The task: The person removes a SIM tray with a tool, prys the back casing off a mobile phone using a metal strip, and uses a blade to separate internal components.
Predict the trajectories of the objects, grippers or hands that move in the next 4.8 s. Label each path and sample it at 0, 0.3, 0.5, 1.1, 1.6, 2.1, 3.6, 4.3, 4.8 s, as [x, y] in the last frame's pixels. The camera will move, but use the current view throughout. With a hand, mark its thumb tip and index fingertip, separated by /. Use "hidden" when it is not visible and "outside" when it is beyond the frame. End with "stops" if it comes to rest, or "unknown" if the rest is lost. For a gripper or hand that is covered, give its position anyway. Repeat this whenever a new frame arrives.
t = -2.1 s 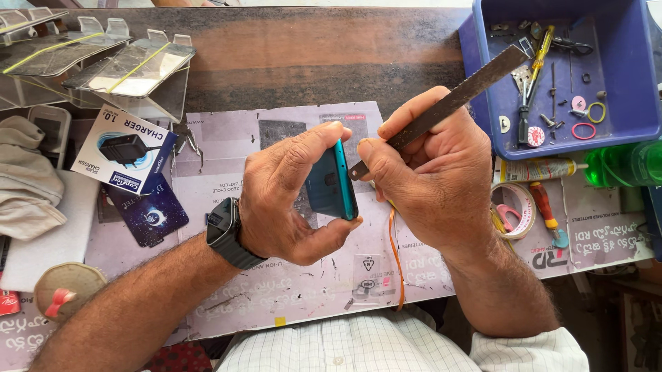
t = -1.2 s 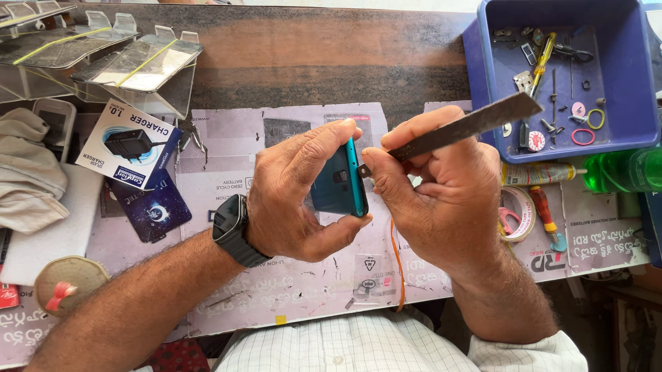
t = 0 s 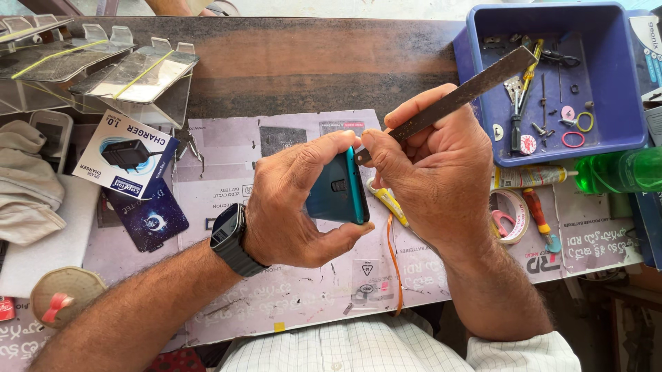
teal phone back casing: [340, 186] [340, 185] [340, 184] [340, 188] [339, 191] [325, 189] [312, 179] [313, 191] [310, 196]
black phone body: [362, 188] [363, 187] [363, 186] [362, 187] [362, 188] [349, 187] [312, 168] [317, 184] [314, 189]
flat dark metal strip: [445, 106] [442, 117] [446, 108] [436, 85] [432, 102] [456, 130] [401, 198] [375, 187] [363, 219]
left hand: [364, 222]/[350, 138] [365, 221]/[350, 137] [367, 221]/[351, 136] [367, 221]/[351, 135] [365, 226]/[351, 139] [355, 219]/[336, 130] [276, 113]/[290, 108] [299, 129]/[308, 133] [299, 133]/[306, 141]
right hand: [370, 132]/[397, 118] [363, 141]/[390, 128] [369, 132]/[395, 119] [362, 118]/[387, 105] [360, 127]/[383, 116] [387, 177]/[402, 143] [348, 216]/[369, 199] [336, 218]/[351, 205] [323, 234]/[337, 228]

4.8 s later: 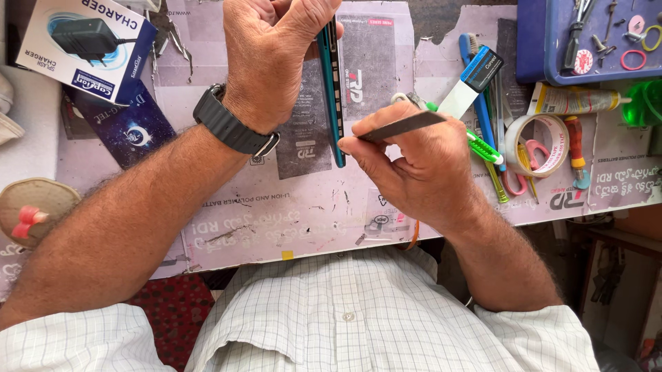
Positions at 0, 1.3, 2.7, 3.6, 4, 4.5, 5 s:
teal phone back casing: [331, 93] [343, 80] [372, 112] [369, 117] [369, 95] [334, 59] [326, 60]
black phone body: [337, 85] [352, 76] [384, 117] [384, 119] [388, 97] [344, 52] [333, 56]
flat dark metal strip: [398, 127] [390, 149] [390, 149] [390, 149] [390, 149] [382, 140] [414, 159]
left hand: outside/[334, 15] [354, 0]/outside [371, 180]/[407, 44] [378, 179]/[410, 43] [384, 149]/[390, 29] [348, 62]/outside outside
right hand: [342, 143]/[362, 136] [382, 131]/[397, 86] [375, 151]/[386, 44] [372, 161]/[386, 50] [403, 123]/[409, 90] [406, 152]/[392, 134] [402, 153]/[403, 151]

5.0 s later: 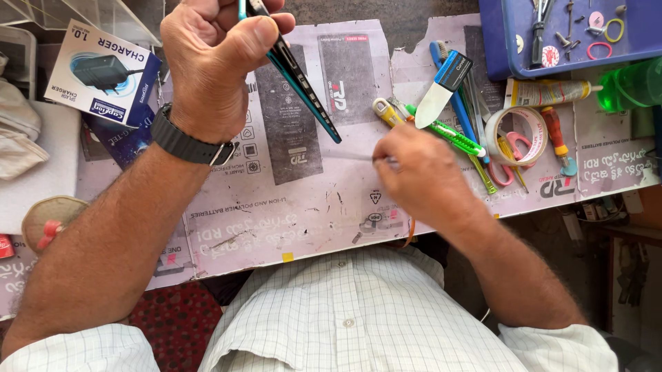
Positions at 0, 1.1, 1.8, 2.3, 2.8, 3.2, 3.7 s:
teal phone back casing: [295, 80] [291, 80] [298, 80] [294, 79] [292, 82] [292, 77] [301, 102]
black phone body: [300, 75] [297, 75] [302, 74] [300, 72] [298, 73] [299, 66] [327, 50]
flat dark metal strip: [387, 160] [384, 105] [382, 144] [370, 174] [370, 139] [362, 172] [424, 100]
left hand: [265, 28]/[266, 1] [269, 36]/outside [265, 17]/[267, 11] [265, 19]/[266, 15] [256, 19]/[258, 21] [254, 11]/[256, 16] [260, 3]/[265, 15]
right hand: [381, 159]/[381, 157] [342, 123]/[349, 114] [347, 132]/[355, 130] [351, 138]/[347, 136] [350, 130]/[358, 129] [347, 133]/[348, 132] [385, 110]/[399, 99]

